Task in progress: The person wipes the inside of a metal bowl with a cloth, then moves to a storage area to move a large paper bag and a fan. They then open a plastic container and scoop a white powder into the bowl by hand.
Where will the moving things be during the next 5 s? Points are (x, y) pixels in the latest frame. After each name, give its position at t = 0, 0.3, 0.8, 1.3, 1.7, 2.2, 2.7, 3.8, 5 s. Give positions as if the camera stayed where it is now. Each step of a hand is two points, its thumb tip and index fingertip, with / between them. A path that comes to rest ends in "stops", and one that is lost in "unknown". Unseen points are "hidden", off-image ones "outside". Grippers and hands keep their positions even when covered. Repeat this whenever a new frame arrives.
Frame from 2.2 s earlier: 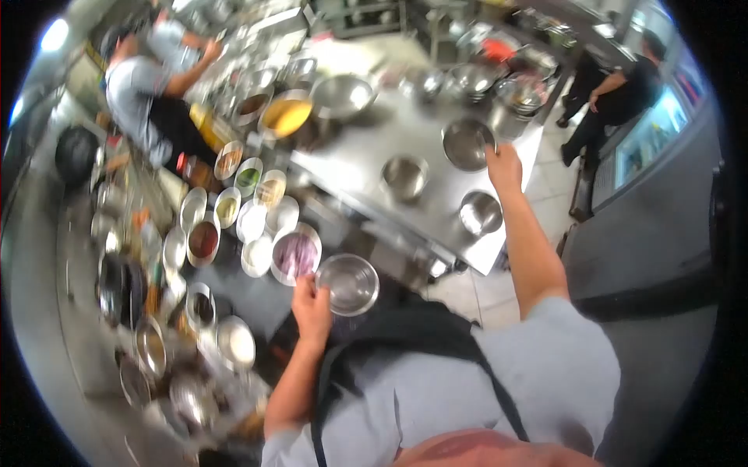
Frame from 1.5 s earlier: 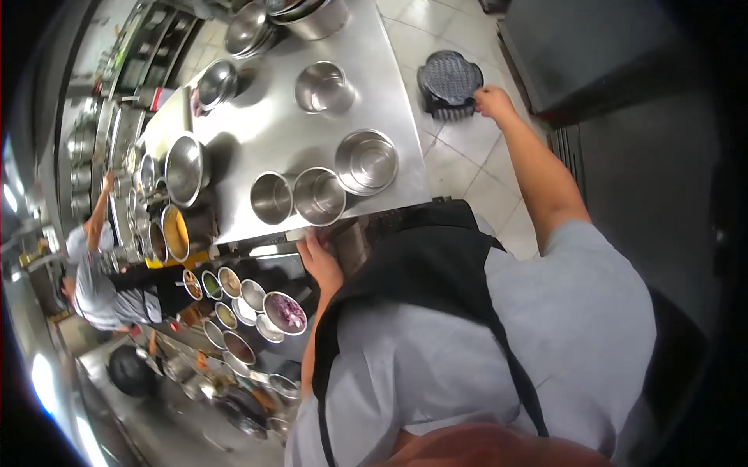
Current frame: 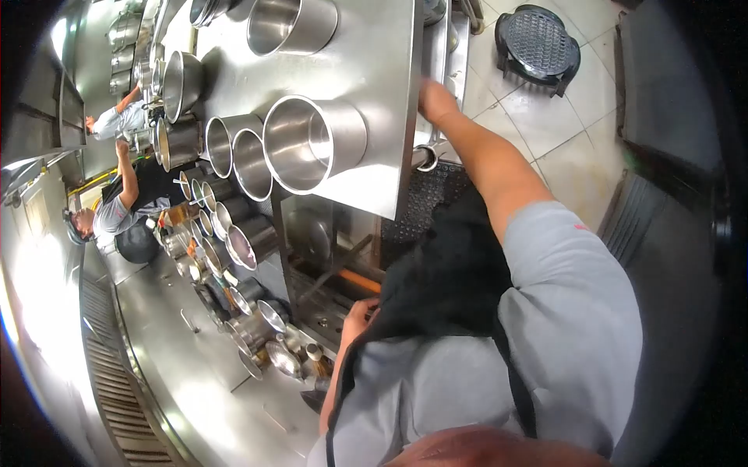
steel canister: (311, 142) (311, 142) (311, 142) (311, 142) (311, 142) (364, 152) (324, 248) (287, 188) (287, 188)
steel canister: (254, 165) (254, 165) (254, 165) (254, 165) (254, 165) (254, 165) (254, 165) (254, 165) (205, 292)
white wiping cloth: hidden (454, 78) (470, 95) (496, 126) (327, 216) (378, 170) hidden (188, 182) hidden
left hand: (378, 308)/(376, 301) (379, 276)/(375, 264) (377, 294)/(372, 285) (443, 269)/(450, 234) (324, 210)/(368, 207) (319, 229)/(340, 208) (264, 265)/(286, 197) (300, 221)/(304, 203) (202, 261)/(221, 247)
right hand: (417, 88)/(417, 85) (462, 87)/(463, 78) (414, 101)/(414, 96) (524, 142)/(510, 125) (354, 273)/(318, 260) (362, 167)/(363, 158) (341, 263)/(322, 249) (205, 180)/(195, 176) (253, 257)/(238, 237)

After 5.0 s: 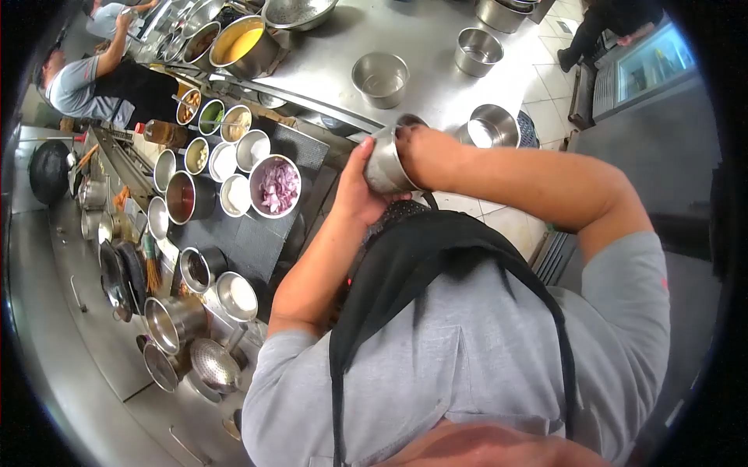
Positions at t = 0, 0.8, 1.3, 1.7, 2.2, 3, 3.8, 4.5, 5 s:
steel canister: (393, 158) (422, 104) (412, 103) stops
steel canister: (380, 79) (380, 79) (364, 86) (338, 140) (335, 138) (326, 134) (328, 129) (349, 125) (349, 108)
white wiping cloth: hidden (484, 37) (351, 93) (338, 138) (350, 114) (381, 59) (355, 122) (423, 77) (463, 55)
left hand: (363, 136)/(394, 136) (384, 111)/(394, 115) (349, 121)/(355, 122) (306, 141)/(326, 120) (301, 137)/(324, 116) (276, 140)/(312, 114) (295, 115)/(317, 96) (315, 115)/(333, 87) (306, 110)/(331, 94)
right hand: (404, 164)/(391, 142) (483, 45)/(482, 38) (363, 97)/(364, 98) (323, 127)/(320, 133) (350, 146)/(345, 141) (383, 84)/(365, 76) (385, 126)/(373, 118) (378, 134)/(367, 127) (482, 32)/(463, 31)

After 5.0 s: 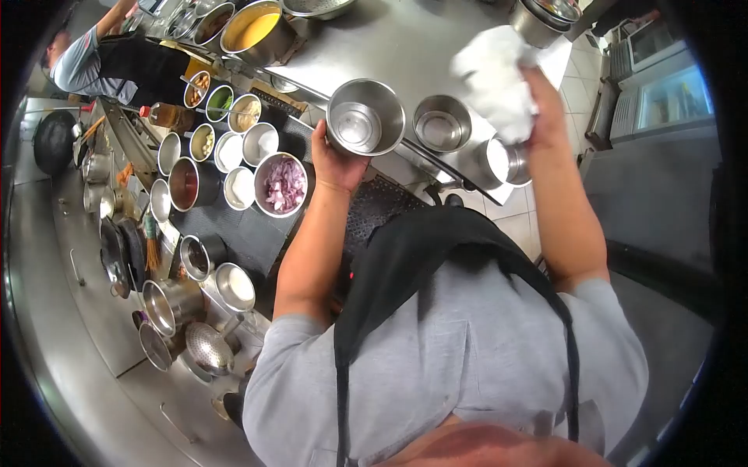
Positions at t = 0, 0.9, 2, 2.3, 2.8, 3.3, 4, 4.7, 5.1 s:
steel canister: (365, 118) (399, 105) (338, 126) (374, 127) (374, 88) (378, 84) stops
steel canister: (507, 65) (507, 65) (507, 65) (507, 65) (505, 65) (459, 42) (357, 170) (322, 142) (345, 134)
white wiping cloth: (497, 82) hidden (454, 157) (407, 109) (513, 48) (481, 43) (457, 57) (409, 88) (420, 91)
left hand: (318, 117)/(346, 100) (355, 94)/(383, 67) (280, 119)/(321, 85) (333, 103)/(362, 86) (342, 95)/(349, 91) (354, 91)/(337, 77) (304, 153)/(347, 135) (264, 147)/(305, 107) (300, 125)/(347, 100)
right hand: (522, 61)/(500, 54) (389, 109)/(384, 97) (458, 143)/(447, 139) (435, 129)/(414, 111) (512, 55)/(510, 39) (462, 53)/(466, 35) (367, 191)/(363, 182) (411, 114)/(386, 83) (357, 137)/(344, 114)

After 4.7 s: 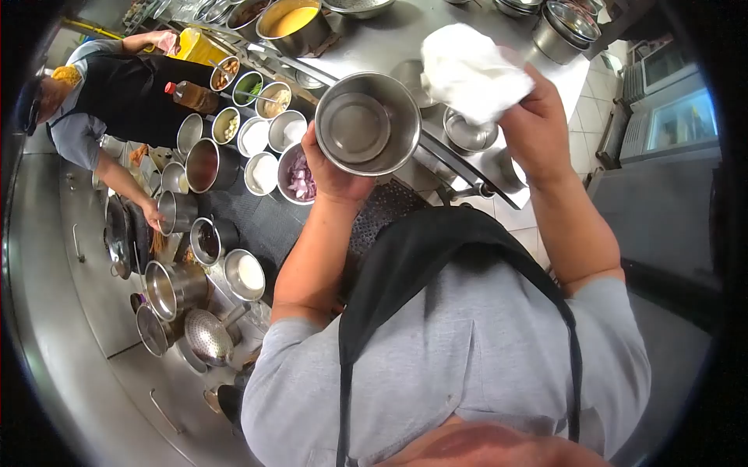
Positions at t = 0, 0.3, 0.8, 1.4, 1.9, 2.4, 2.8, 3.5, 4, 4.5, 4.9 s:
steel canister: (504, 169) (504, 169) (504, 169) (504, 169) (504, 169) (504, 169) (504, 169) (538, 150) (524, 113) stops
steel canister: (411, 79) (411, 79) (411, 79) (411, 79) (411, 79) (411, 79) (411, 79) (427, 78) (455, 59) stops
steel canister: (367, 124) (386, 121) (402, 130) (384, 121) (400, 130) (392, 131) (464, 89) (503, 72) stops
white wiping cloth: (471, 72) (481, 75) (497, 81) (518, 88) (454, 195) (437, 211) (478, 158) (565, 171) (531, 115) (467, 94) hidden
left hand: (316, 116)/(355, 88) (350, 103)/(392, 88) (377, 113)/(401, 92) (320, 109)/(368, 83) (363, 120)/(379, 69) (363, 121)/(377, 81) (426, 73)/(447, 70) (450, 109)/(430, 93) (461, 81)/(445, 62) (451, 86)/(454, 79) (482, 178)/(488, 154)
right hand: (470, 95)/(452, 65) (402, 122)/(391, 99) (413, 140)/(401, 128) (532, 98)/(513, 72) (467, 186)/(444, 171) (462, 188)/(436, 174) (498, 139)/(495, 108) (558, 151)/(545, 133) (534, 100)/(523, 89) (489, 106)/(471, 78) unknown

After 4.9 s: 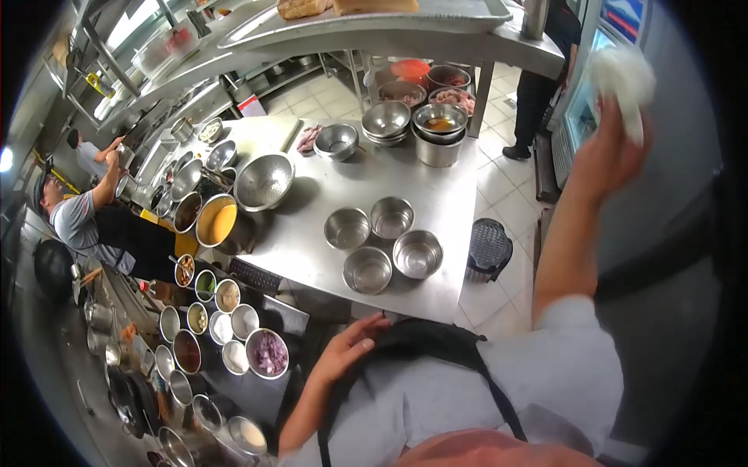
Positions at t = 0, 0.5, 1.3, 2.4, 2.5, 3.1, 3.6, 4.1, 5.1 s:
steel seasoning canister: (236, 357) (236, 357) (236, 357) (239, 388) (243, 376) (385, 282) (453, 236) (457, 238) (443, 225)
left hand: (373, 340)/(380, 314) (341, 378)/(350, 353) (284, 435)/(289, 433) (214, 411)/(213, 400) (215, 394)/(216, 381) (338, 282)/(350, 275) (409, 268)/(408, 278) (419, 262)/(420, 269) (422, 268)/(424, 268)
right hand: (599, 91)/(611, 79) (593, 41)/(594, 32) (265, 341)/(267, 338) (217, 377)/(225, 370) (221, 358)/(233, 359) (412, 265)/(377, 269) (476, 223)/(459, 212) (462, 238)/(463, 206) (444, 232)/(446, 191)

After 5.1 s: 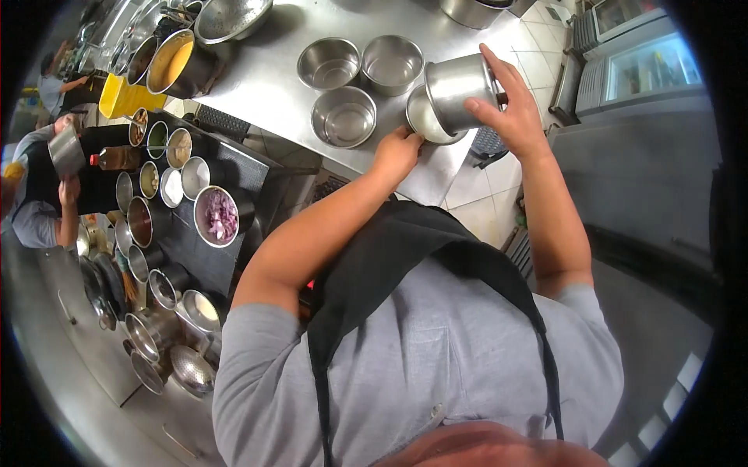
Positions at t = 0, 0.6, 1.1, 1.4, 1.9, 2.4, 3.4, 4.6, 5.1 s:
steel canister: (344, 117) (344, 117) (344, 117) (344, 117) (344, 117) (344, 117) (344, 117) (361, 132) (356, 135)
steel seasoning canister: (463, 91) (494, 102) (405, 78) (236, 64) (280, 47) stops
steel seasoning canister: (196, 177) (196, 177) (196, 177) (196, 177) (196, 177) (196, 179) (249, 161) (394, 119) (359, 121)
left hand: (418, 135)/(419, 135) (422, 153)/(421, 157) (363, 87)/(374, 90) (227, 85)/(236, 84) (309, 184)/(307, 167) (242, 327)/(252, 312) (209, 163)/(237, 147) (338, 139)/(340, 142) (341, 138)/(346, 141)
right hand: (468, 101)/(484, 48) (532, 100)/(506, 80) (469, 61)/(424, 53) (471, 72)/(440, 57) (345, 194)/(319, 178) (208, 166)/(216, 157) (294, 132)/(288, 138) (410, 122)/(421, 79) (378, 132)/(392, 67)

